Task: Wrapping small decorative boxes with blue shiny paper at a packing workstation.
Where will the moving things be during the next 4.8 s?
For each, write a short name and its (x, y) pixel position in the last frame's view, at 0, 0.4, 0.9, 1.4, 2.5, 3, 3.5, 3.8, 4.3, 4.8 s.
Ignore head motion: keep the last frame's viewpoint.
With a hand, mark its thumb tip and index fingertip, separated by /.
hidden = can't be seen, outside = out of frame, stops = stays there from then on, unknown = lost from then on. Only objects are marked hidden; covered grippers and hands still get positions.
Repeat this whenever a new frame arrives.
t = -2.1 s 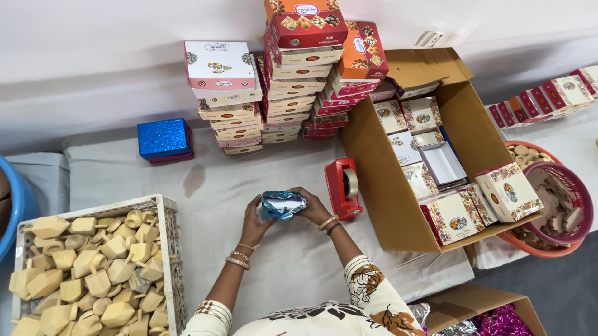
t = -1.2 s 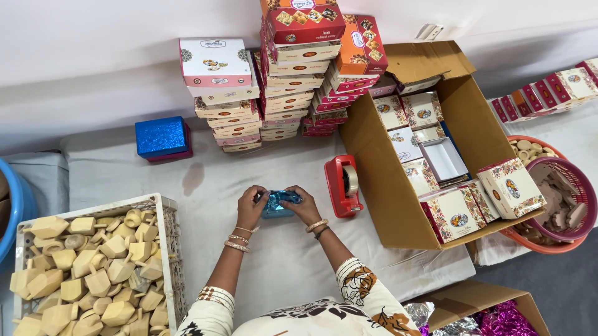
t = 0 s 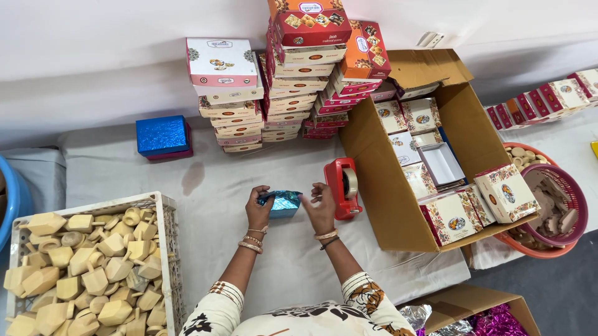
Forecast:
left hand: (274, 196)/(268, 187) (274, 197)/(267, 188) (265, 202)/(259, 193) (268, 204)/(252, 194) (271, 208)/(271, 203) (279, 221)/(275, 206) (250, 217)/(252, 208) (264, 217)/(260, 203) (263, 207)/(258, 201) (261, 202)/(259, 200)
right hand: (301, 194)/(314, 184) (299, 193)/(304, 187) (275, 212)/(273, 199) (276, 210)/(272, 198) (277, 204)/(274, 191) (280, 205)/(271, 192) (283, 206)/(266, 199) (285, 206)/(267, 197) (274, 209)/(272, 196) (282, 208)/(267, 200)

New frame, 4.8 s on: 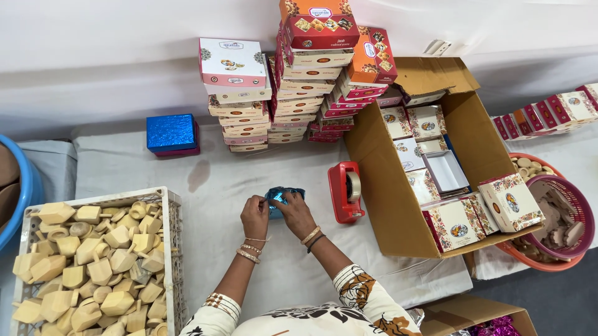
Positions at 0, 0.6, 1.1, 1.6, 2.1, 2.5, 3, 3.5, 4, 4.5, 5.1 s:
left hand: (266, 201)/(263, 200) (269, 201)/(267, 199) (265, 206)/(259, 199) (271, 208)/(270, 204) (271, 212)/(276, 201) (276, 208)/(278, 207) (285, 204)/(279, 203) (285, 204)/(278, 204) (285, 206)/(279, 205) (276, 210)/(277, 202) (285, 218)/(284, 198)
right hand: (286, 208)/(271, 200) (279, 205)/(273, 196) (278, 204)/(271, 193) (278, 205)/(274, 193) (280, 204)/(276, 191) (298, 202)/(303, 196) (296, 203)/(297, 199) (290, 200)/(293, 197) (289, 206)/(287, 198) (291, 201)/(288, 195) (291, 198)/(287, 187)

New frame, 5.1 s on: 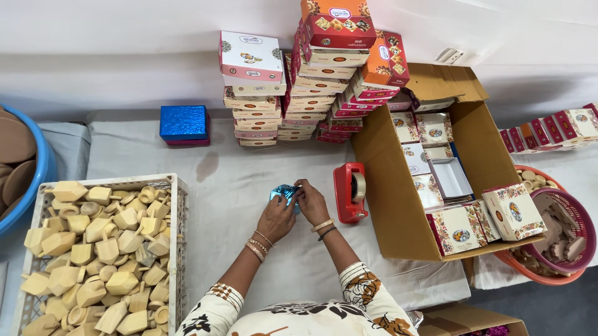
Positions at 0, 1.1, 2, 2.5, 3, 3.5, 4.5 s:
left hand: (293, 213)/(294, 194) (294, 215)/(293, 196) (294, 216)/(293, 196) (294, 215)/(292, 199) (295, 215)/(294, 196) (283, 195)/(280, 183) (284, 190)/(286, 186)
right hand: (300, 194)/(297, 183) (286, 185)/(288, 181) (291, 187)/(291, 179) (293, 183)/(294, 182) (300, 195)/(300, 182) stops

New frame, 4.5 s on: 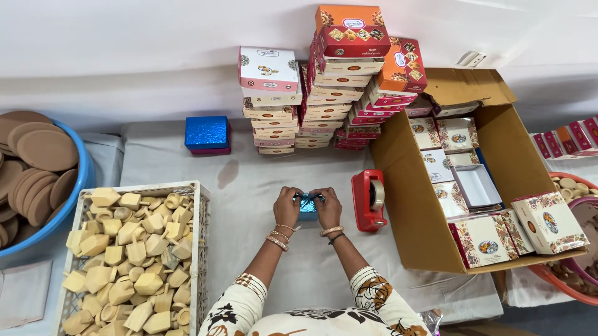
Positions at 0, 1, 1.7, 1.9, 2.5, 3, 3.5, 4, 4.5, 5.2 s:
left hand: (299, 197)/(300, 193) (300, 199)/(302, 197) (306, 201)/(302, 196) (305, 201)/(302, 192) (300, 205)/(302, 203) (299, 216)/(299, 206) (297, 215)/(306, 203) (293, 215)/(309, 203) (290, 214)/(306, 198) (288, 215)/(305, 201)
right hand: (315, 199)/(312, 192) (315, 199)/(313, 195) (310, 199)/(315, 193) (312, 200)/(312, 190) (314, 204)/(311, 200) (312, 218)/(310, 205) (315, 217)/(311, 206) (347, 226)/(351, 221) (383, 218)/(384, 215) (382, 224)/(381, 223)

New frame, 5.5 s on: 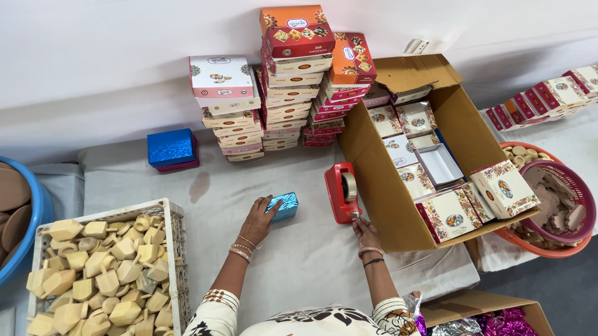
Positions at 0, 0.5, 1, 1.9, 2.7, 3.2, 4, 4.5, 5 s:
left hand: (265, 217)/(281, 200) (264, 217)/(280, 200) (266, 218)/(279, 200) (267, 217)/(279, 200) (270, 217)/(270, 202) stops
right hand: (360, 219)/(359, 216) (354, 217)/(353, 216) (351, 229)/(351, 226) (288, 199)/(290, 199) (289, 199)/(301, 193) (304, 198)/(309, 196) (356, 208)/(358, 208) (363, 206)/(361, 207) (362, 210)/(362, 210)

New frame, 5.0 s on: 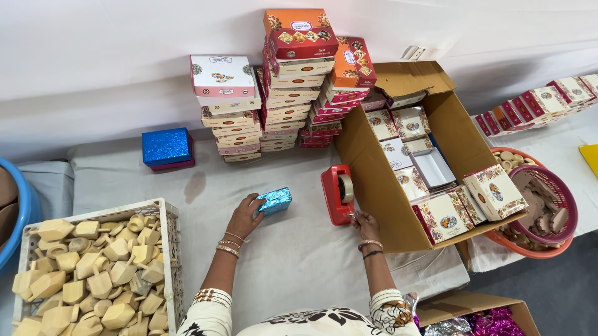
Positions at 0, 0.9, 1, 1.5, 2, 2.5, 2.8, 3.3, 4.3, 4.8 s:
small box in light blue foil paper: (273, 201) (273, 202) (272, 202) (273, 200) (271, 200) (270, 200) (269, 202) (272, 200) (289, 226) (275, 220)
left hand: (262, 213)/(264, 199) (262, 214)/(263, 202) (261, 213)/(263, 202) (262, 212)/(262, 200) (262, 213)/(262, 201) (262, 213)/(263, 200) (262, 213)/(262, 200) (262, 212)/(267, 201) (270, 234)/(261, 222) (257, 218)/(258, 210)
right hand: (357, 211)/(357, 210) (352, 219)/(353, 219) (352, 219)/(353, 218) (335, 236)/(335, 236) (272, 199)/(274, 198) (269, 197)/(270, 197) (268, 198)/(273, 194) (270, 198)/(280, 185) (306, 217)/(304, 216) (297, 202)/(283, 204)

